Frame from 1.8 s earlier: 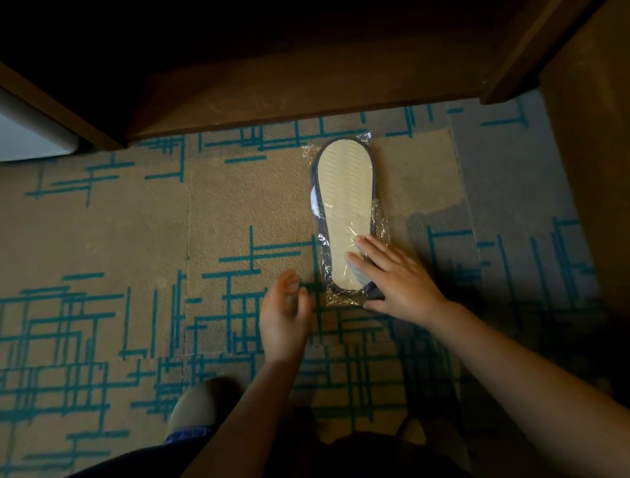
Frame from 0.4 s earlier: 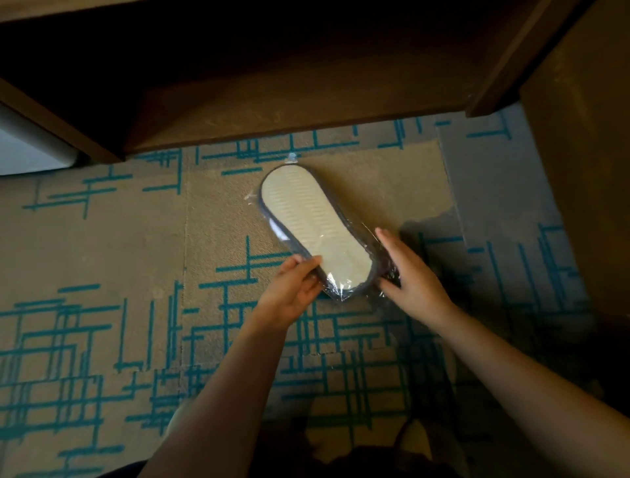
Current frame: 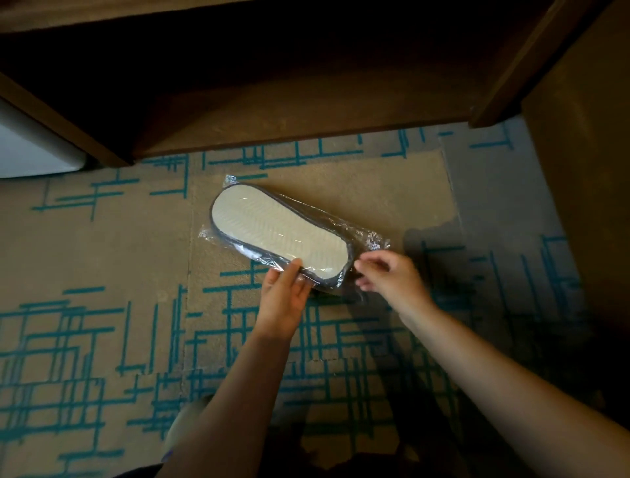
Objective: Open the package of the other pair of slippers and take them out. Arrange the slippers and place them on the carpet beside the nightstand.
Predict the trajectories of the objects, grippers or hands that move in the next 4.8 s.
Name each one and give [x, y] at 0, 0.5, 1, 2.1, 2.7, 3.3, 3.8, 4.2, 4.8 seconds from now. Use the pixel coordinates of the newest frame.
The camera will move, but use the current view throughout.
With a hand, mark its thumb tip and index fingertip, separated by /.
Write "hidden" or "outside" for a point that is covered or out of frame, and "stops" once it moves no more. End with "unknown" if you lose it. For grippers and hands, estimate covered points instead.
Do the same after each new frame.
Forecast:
clear plastic slipper bag: [287, 239] [256, 237] [147, 249] [155, 244] [109, 222] [115, 227] stops
white slipper with grey trim: [280, 234] [305, 242] [331, 238] [314, 230] [311, 231] [312, 232] [337, 199] [335, 231] [328, 298]
white slipper with grey trim: hidden hidden [308, 258] [295, 256] [295, 256] [295, 256] [321, 241] [306, 256] [306, 256]
left hand: [301, 263]/[298, 260] [260, 258]/[267, 254] [200, 258]/[197, 256] [245, 278]/[226, 253] [200, 250]/[185, 234] [300, 289]/[288, 251] [292, 268]/[302, 238] [261, 241]/[235, 216] [281, 312]/[279, 258]
right hand: [356, 265]/[355, 256] [378, 254]/[384, 245] [397, 264]/[396, 256] [352, 299]/[339, 260] [359, 291]/[343, 259] [354, 281]/[342, 241] [394, 222]/[382, 206] [402, 231]/[383, 219] [381, 298]/[376, 276]

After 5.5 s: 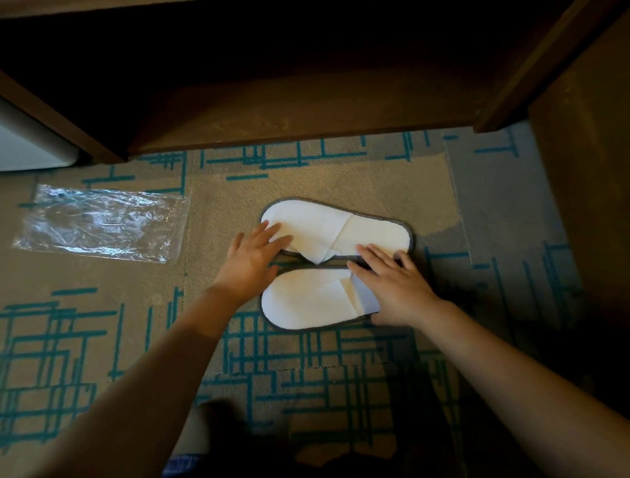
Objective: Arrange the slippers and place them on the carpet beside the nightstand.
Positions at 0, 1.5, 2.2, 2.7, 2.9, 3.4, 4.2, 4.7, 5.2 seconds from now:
white slipper with grey trim: [333, 297] [347, 291] [396, 291] [405, 281] [419, 282] [428, 281] [448, 271] [445, 288] [464, 282]
white slipper with grey trim: [335, 232] [344, 232] [402, 224] [415, 223] [431, 222] [440, 221] [463, 219] stops
left hand: [276, 267]/[287, 233] [303, 303]/[305, 244] [338, 305]/[343, 237] [354, 300]/[358, 238] [368, 294]/[369, 240] [370, 265]/[382, 234] [388, 251]/[393, 237] [370, 253]/[388, 231] [380, 257]/[392, 232]
right hand: [368, 316]/[348, 256] [361, 297]/[361, 244] [382, 299]/[399, 239] [399, 297]/[393, 254] [399, 294]/[412, 250] [364, 305]/[392, 258] [371, 304]/[409, 252] [373, 330]/[403, 288] [387, 304]/[426, 267]

